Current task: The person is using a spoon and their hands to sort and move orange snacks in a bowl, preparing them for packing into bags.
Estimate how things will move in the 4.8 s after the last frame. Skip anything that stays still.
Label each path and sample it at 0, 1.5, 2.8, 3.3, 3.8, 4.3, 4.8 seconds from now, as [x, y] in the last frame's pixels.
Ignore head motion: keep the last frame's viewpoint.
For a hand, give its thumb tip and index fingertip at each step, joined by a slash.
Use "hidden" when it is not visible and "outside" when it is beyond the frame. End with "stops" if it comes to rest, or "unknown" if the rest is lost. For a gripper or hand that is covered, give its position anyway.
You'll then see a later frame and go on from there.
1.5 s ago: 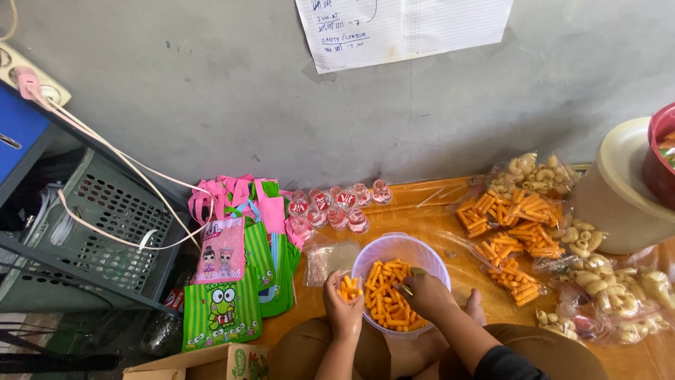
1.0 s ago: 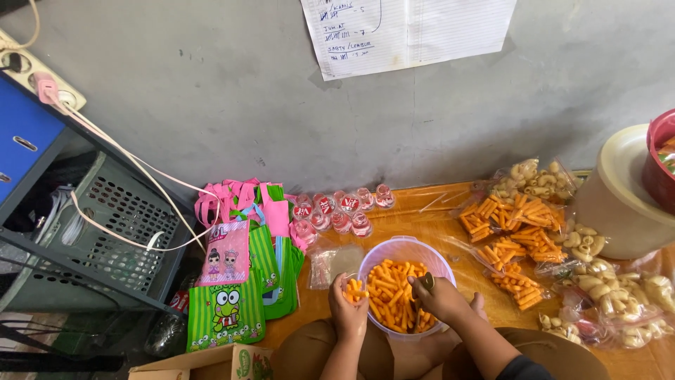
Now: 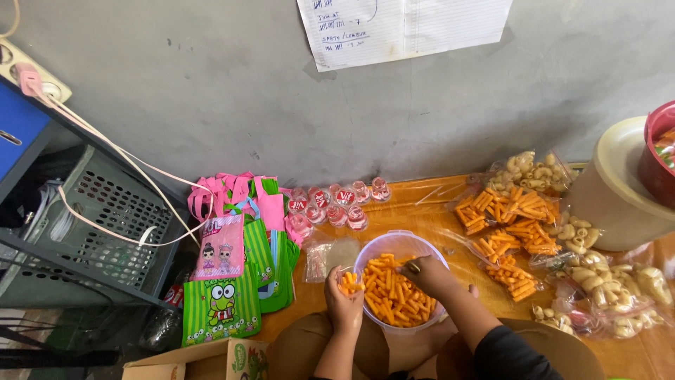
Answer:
olive green plastic spoon: [411, 268] [399, 268] [412, 276] [388, 271] [401, 276] [400, 276] [405, 257]
left hand: [357, 291]/[339, 269] [367, 285]/[340, 267] [360, 282]/[336, 269] [364, 284]/[339, 268] [348, 278]/[344, 270] [357, 281]/[337, 267] [361, 284]/[337, 268]
right hand: [395, 269]/[417, 279] [418, 267]/[405, 269] [423, 249]/[419, 266] [403, 283]/[395, 279] [404, 260]/[404, 276] [414, 254]/[405, 269] [428, 253]/[414, 256]

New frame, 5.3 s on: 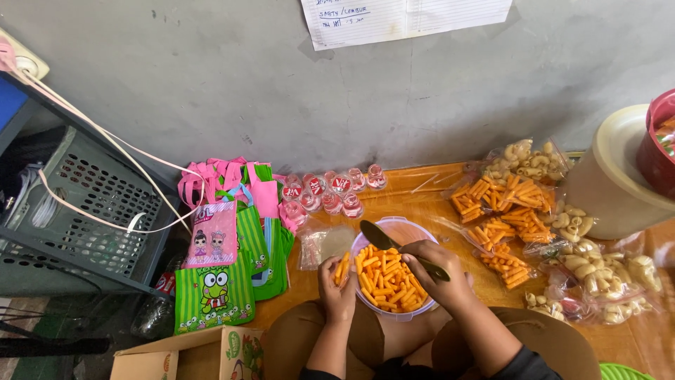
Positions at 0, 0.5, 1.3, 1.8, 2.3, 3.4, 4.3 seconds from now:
olive green plastic spoon: [400, 250] [390, 287] [385, 268] stops
clear plastic bag of orange snacks: [342, 271] [355, 284] [402, 300] [398, 294] [400, 297] [388, 303] [383, 309]
left hand: [352, 269]/[339, 260] [359, 284]/[345, 264] [410, 321]/[402, 285] [414, 317]/[392, 274] [407, 321]/[390, 278] [390, 302]/[387, 281] [381, 289]/[381, 285]
right hand: [405, 258]/[401, 254] [395, 280]/[385, 255] [410, 276]/[402, 272] [418, 272]/[404, 271] [413, 274]/[404, 272] [400, 279]/[391, 279] [393, 287]/[390, 273]

